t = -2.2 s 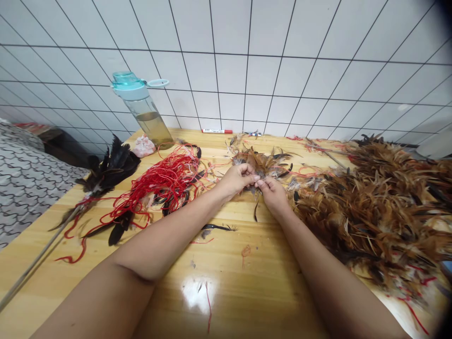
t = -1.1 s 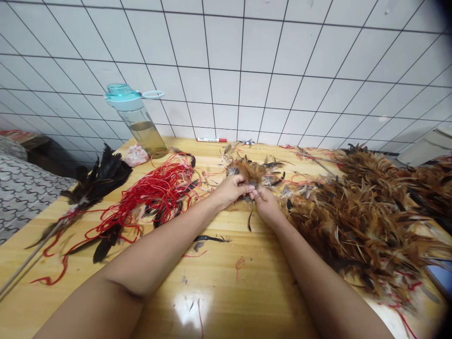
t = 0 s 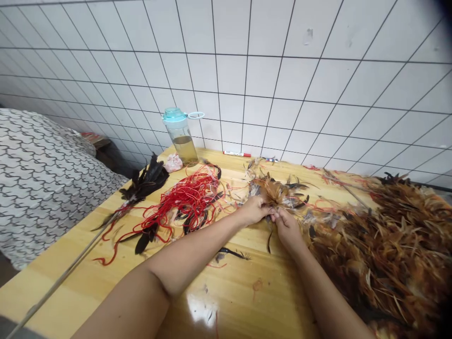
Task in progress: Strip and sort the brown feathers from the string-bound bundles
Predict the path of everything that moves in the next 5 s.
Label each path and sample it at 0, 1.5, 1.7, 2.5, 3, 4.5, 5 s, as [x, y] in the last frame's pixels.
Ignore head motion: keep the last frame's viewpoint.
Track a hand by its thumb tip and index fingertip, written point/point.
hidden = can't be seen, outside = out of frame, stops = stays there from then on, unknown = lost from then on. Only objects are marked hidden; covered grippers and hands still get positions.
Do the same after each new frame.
tangle of red strings: [188, 196] [188, 196] [188, 196] [192, 195] [182, 198] hidden [169, 176]
left hand: [281, 212]/[276, 215] [222, 172]/[225, 172] [201, 177]/[203, 178] [188, 153]/[188, 148] [185, 177]/[190, 176] unknown

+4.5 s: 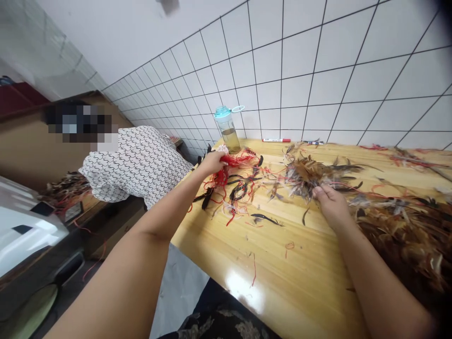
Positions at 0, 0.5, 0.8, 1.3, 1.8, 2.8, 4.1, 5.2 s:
tangle of red strings: hidden [220, 155] [227, 167] [231, 166] [222, 139] [221, 168] [227, 169] [227, 169]

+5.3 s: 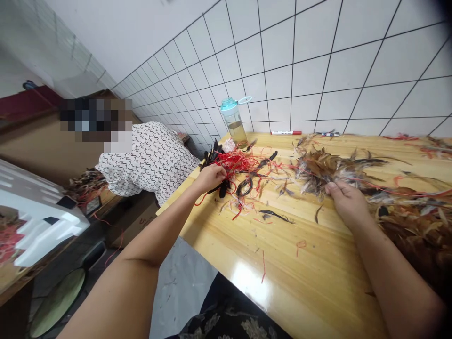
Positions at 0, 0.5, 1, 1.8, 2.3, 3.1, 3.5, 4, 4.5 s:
small bunch of brown feathers: [321, 168] [321, 168] [321, 168] [321, 167] [322, 167] [335, 168] [337, 167] [323, 167] [351, 165]
thin string with feather remnants: hidden hidden hidden hidden [229, 154] [280, 159] [314, 174] [318, 186] [307, 178]
left hand: [223, 177]/[226, 177] [225, 183]/[227, 186] [237, 180]/[230, 182] [238, 178]/[239, 178] [232, 152]/[231, 152] [281, 152]/[275, 152] [305, 179]/[298, 173] [320, 193]/[311, 187] [270, 169]/[272, 170]
right hand: [329, 185]/[328, 194] [329, 185]/[328, 194] [329, 185]/[328, 194] [327, 186]/[327, 194] [327, 185]/[326, 193] [342, 176]/[340, 187] [335, 177]/[335, 188] [325, 179]/[326, 191] [351, 173]/[352, 187]

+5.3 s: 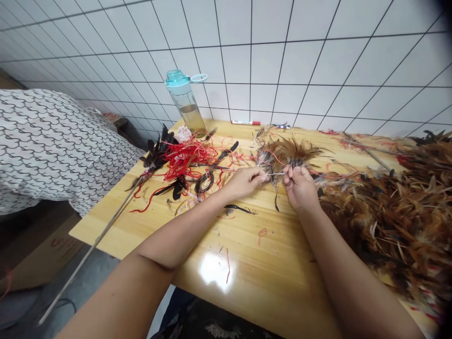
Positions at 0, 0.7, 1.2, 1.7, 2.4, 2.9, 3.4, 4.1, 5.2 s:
small bunch of brown feathers: [293, 154] [275, 166] [255, 178] [254, 181] [272, 171] [250, 185] [260, 168] [275, 161] [276, 157]
thin string with feather remnants: [276, 173] [272, 174] [265, 178] [267, 179] [271, 177] [264, 180] [270, 178] stops
right hand: [292, 164]/[292, 174] [274, 183]/[271, 185] [265, 185]/[269, 195] [269, 183]/[271, 194] [275, 182]/[270, 185] [263, 184]/[267, 196] unknown

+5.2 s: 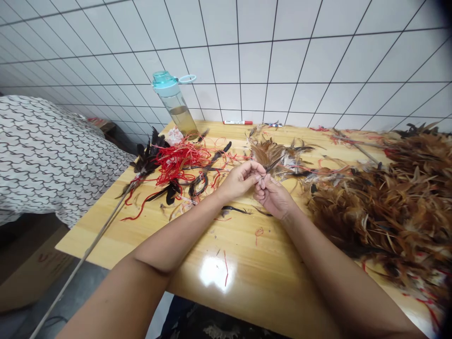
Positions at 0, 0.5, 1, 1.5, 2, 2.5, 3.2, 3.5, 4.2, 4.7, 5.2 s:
right hand: [262, 172]/[263, 186] [264, 171]/[265, 186] [260, 173]/[262, 188] [260, 174]/[262, 187] [264, 173]/[264, 187] [267, 172]/[264, 186] [256, 183]/[262, 186] [258, 183]/[262, 183] unknown

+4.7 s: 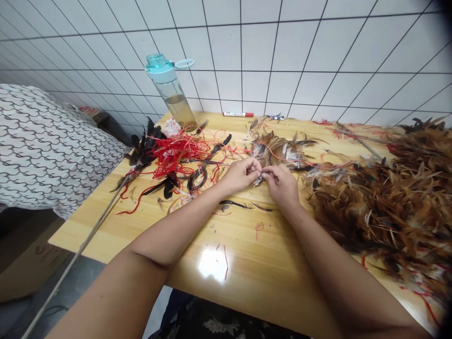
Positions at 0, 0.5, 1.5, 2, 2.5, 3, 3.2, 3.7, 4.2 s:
left hand: [260, 175]/[260, 173] [261, 175]/[258, 172] [259, 174]/[259, 172] [260, 173]/[258, 168] [262, 175]/[261, 172] [264, 179]/[262, 176] [263, 176]/[260, 172] [262, 177]/[261, 171] [245, 161]/[246, 158]
right hand: [264, 174]/[260, 172] [262, 176]/[262, 175] [261, 176]/[264, 177] [268, 176]/[264, 178] [268, 176]/[264, 178] [266, 175]/[262, 178] [263, 174]/[262, 175] [263, 178]/[260, 180] [262, 181]/[260, 185]

